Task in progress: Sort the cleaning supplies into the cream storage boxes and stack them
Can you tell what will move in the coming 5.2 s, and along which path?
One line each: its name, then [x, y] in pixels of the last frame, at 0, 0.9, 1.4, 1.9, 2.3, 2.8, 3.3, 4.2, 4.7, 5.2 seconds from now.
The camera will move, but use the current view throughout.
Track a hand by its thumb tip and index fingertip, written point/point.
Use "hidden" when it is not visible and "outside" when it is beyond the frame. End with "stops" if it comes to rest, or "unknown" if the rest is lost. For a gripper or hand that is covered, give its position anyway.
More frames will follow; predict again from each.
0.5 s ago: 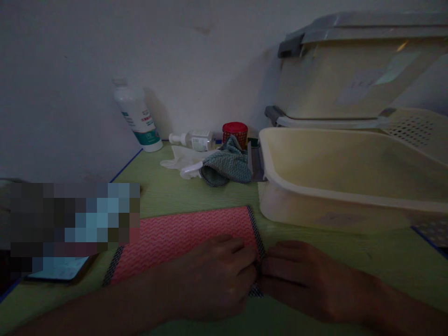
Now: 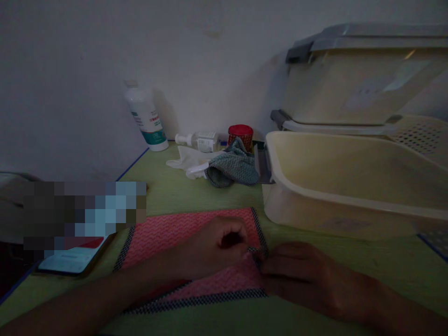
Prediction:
left hand: [241, 247]/[242, 252] [258, 289]/[266, 296] [261, 314]/[259, 287] [253, 281]/[260, 289] [261, 292]/[256, 294] [259, 294]/[262, 226] [261, 297]/[260, 222] [180, 274]/[194, 229] [171, 268]/[184, 224] [170, 269]/[186, 216]
right hand: [277, 286]/[261, 288] [271, 277]/[280, 291] [276, 279]/[281, 288] [267, 278]/[269, 283] [273, 281]/[272, 288] [276, 289]/[281, 305] [259, 283]/[259, 291] [214, 279]/[212, 227] [216, 294]/[207, 236] [245, 313]/[229, 283]

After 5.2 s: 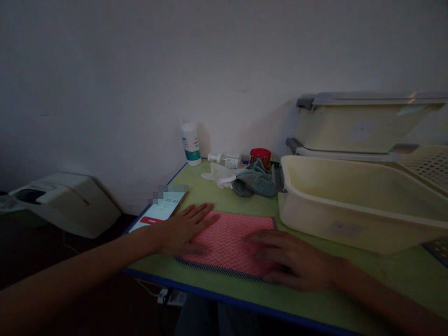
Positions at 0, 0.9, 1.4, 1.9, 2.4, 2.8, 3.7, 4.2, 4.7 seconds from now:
pink cloth with dark trim: [227, 244] [231, 237] [232, 233] [244, 256] [240, 247] stops
left hand: [208, 250]/[217, 215] [204, 191]/[204, 188] [225, 176]/[225, 164] [271, 233]/[273, 213] [264, 264]/[261, 263] [253, 267]/[257, 269] [259, 263]/[260, 268] [275, 261]/[274, 256] [272, 273]/[281, 240]
right hand: [264, 280]/[251, 264] [271, 282]/[271, 286] [269, 308]/[250, 293] [270, 324]/[246, 288] [293, 269]/[298, 278] [289, 272]/[298, 282] [290, 279]/[299, 287] stops

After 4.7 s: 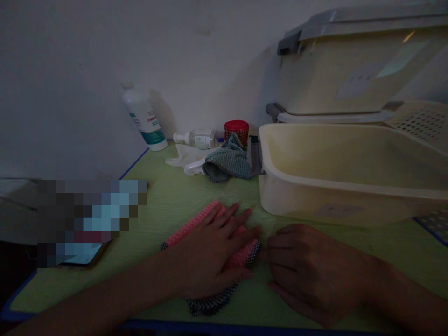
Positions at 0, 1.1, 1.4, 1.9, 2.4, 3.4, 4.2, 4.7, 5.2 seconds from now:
pink cloth with dark trim: [211, 250] [212, 254] [212, 253] [213, 257] [212, 257] [210, 254] [210, 255] [215, 228] [213, 235]
left hand: [252, 276]/[263, 231] [213, 195]/[216, 203] [220, 198]/[227, 198] [256, 240]/[261, 248] [252, 237]/[261, 247] [253, 241]/[246, 246] [244, 295]/[253, 231] [245, 258]/[249, 206] [248, 265]/[246, 211]
right hand: [273, 279]/[281, 285] [273, 274]/[281, 284] [271, 274]/[281, 285] [273, 275]/[283, 285] [274, 274]/[282, 284] [271, 272]/[284, 282] [262, 268]/[274, 280] [250, 239]/[242, 239] [249, 239]/[239, 235]

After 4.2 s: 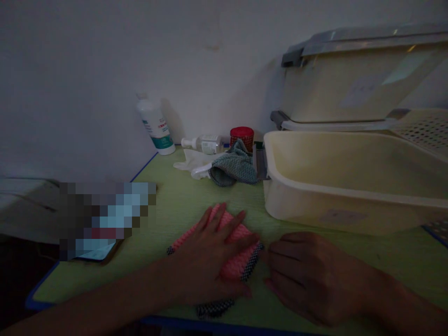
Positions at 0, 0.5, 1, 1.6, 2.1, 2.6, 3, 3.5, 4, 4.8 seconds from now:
pink cloth with dark trim: [216, 256] [221, 230] [219, 237] [227, 240] [226, 240] [225, 241] [225, 241] [230, 246] [233, 250] [232, 255]
left hand: [248, 297]/[258, 234] [249, 261]/[254, 211] [252, 268]/[251, 215] [244, 250]/[240, 206] unknown
right hand: [267, 271]/[278, 283] [255, 242]/[247, 242] [254, 242]/[244, 238] [250, 233]/[245, 238] [244, 265]/[250, 274] [249, 271]/[247, 275] [250, 271]/[245, 275] [252, 261]/[252, 270] [254, 245]/[253, 250] [258, 238]/[256, 208]

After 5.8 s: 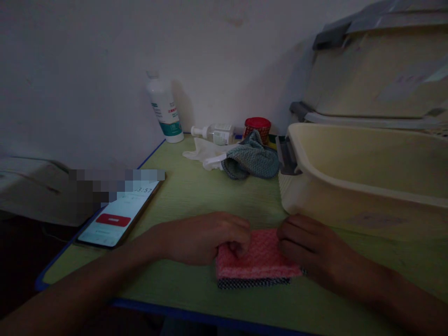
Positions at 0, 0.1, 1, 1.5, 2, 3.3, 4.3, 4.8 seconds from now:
left hand: [222, 243]/[233, 262] [228, 248]/[233, 266] [221, 260]/[225, 285] [262, 266]/[249, 260] [266, 276]/[247, 259] [244, 281]/[249, 290] [236, 282]/[247, 273] [232, 284]/[251, 236]
right hand: [283, 248]/[285, 258] [281, 253]/[284, 259] [293, 271]/[295, 285] [268, 260]/[271, 267] [266, 273]/[269, 272] [278, 285]/[275, 294] [282, 277]/[284, 295] [281, 280]/[267, 243]

